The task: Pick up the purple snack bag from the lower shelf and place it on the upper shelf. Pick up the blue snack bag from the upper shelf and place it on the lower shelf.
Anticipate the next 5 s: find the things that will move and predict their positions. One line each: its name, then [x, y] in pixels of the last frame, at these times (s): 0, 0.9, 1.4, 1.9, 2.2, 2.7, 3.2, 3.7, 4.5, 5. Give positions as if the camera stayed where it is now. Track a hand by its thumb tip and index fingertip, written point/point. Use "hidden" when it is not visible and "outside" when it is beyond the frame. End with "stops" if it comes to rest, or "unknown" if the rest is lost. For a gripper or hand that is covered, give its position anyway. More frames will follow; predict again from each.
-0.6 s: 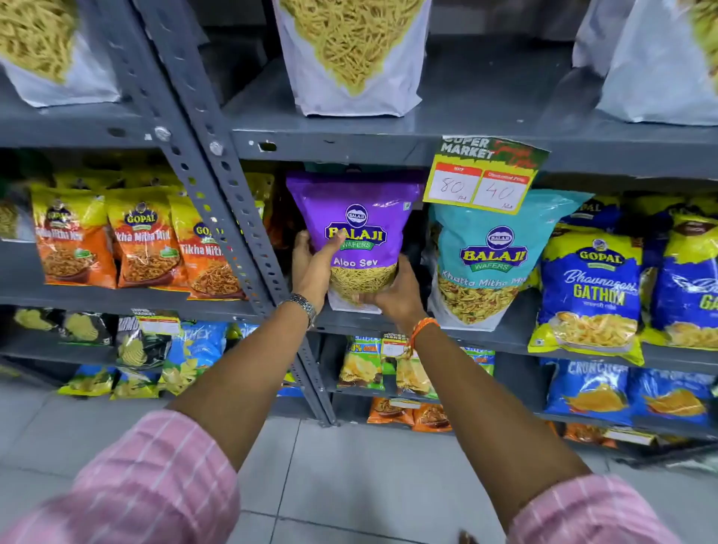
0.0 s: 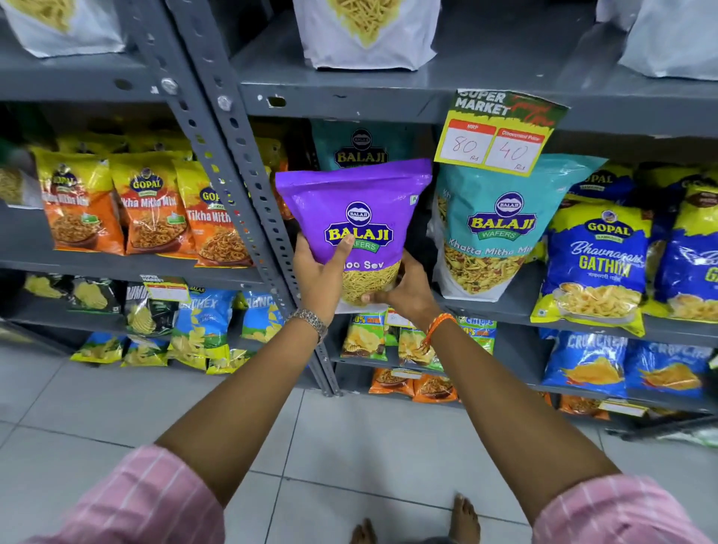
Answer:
purple Balaji Aloo Sev snack bag: [356, 237] outside outside outside outside stops
teal-blue Balaji Khatta Mitha snack bag: [673, 36] [673, 36] [673, 36] [673, 36] [673, 36] outside outside outside [379, 295] [355, 223]
left hand: [348, 243]/[327, 230] outside outside outside outside outside outside outside [390, 387]/[348, 303] [374, 279]/[326, 234]
right hand: [361, 304]/[379, 258] [565, 132]/[680, 4] outside outside outside outside outside unknown

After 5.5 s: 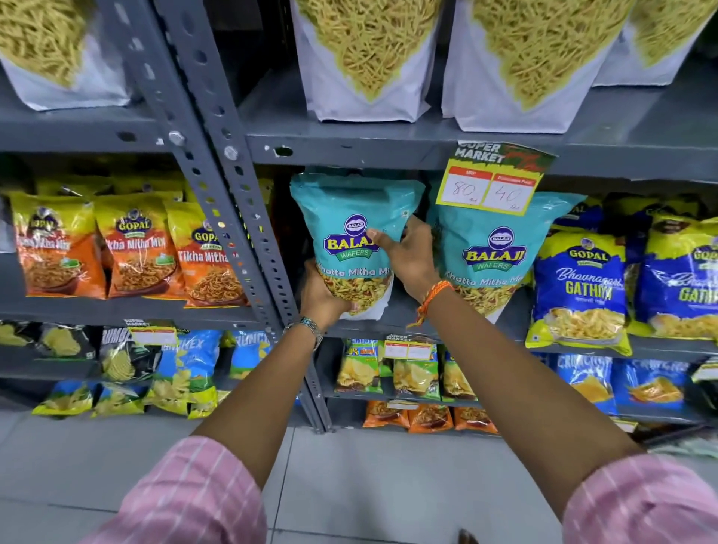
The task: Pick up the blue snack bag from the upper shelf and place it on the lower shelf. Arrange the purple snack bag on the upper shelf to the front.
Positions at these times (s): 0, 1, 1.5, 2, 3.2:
purple Balaji Aloo Sev snack bag: [530, 45] [530, 45] outside outside outside
teal-blue Balaji Khatta Mitha snack bag: [356, 249] [393, 237] stops
left hand: [361, 305]/[326, 267] [442, 170]/[400, 99] [557, 99]/[474, 14] [684, 76]/outside outside/[655, 4]
right hand: [371, 234]/[381, 224] [682, 26]/outside outside outside outside

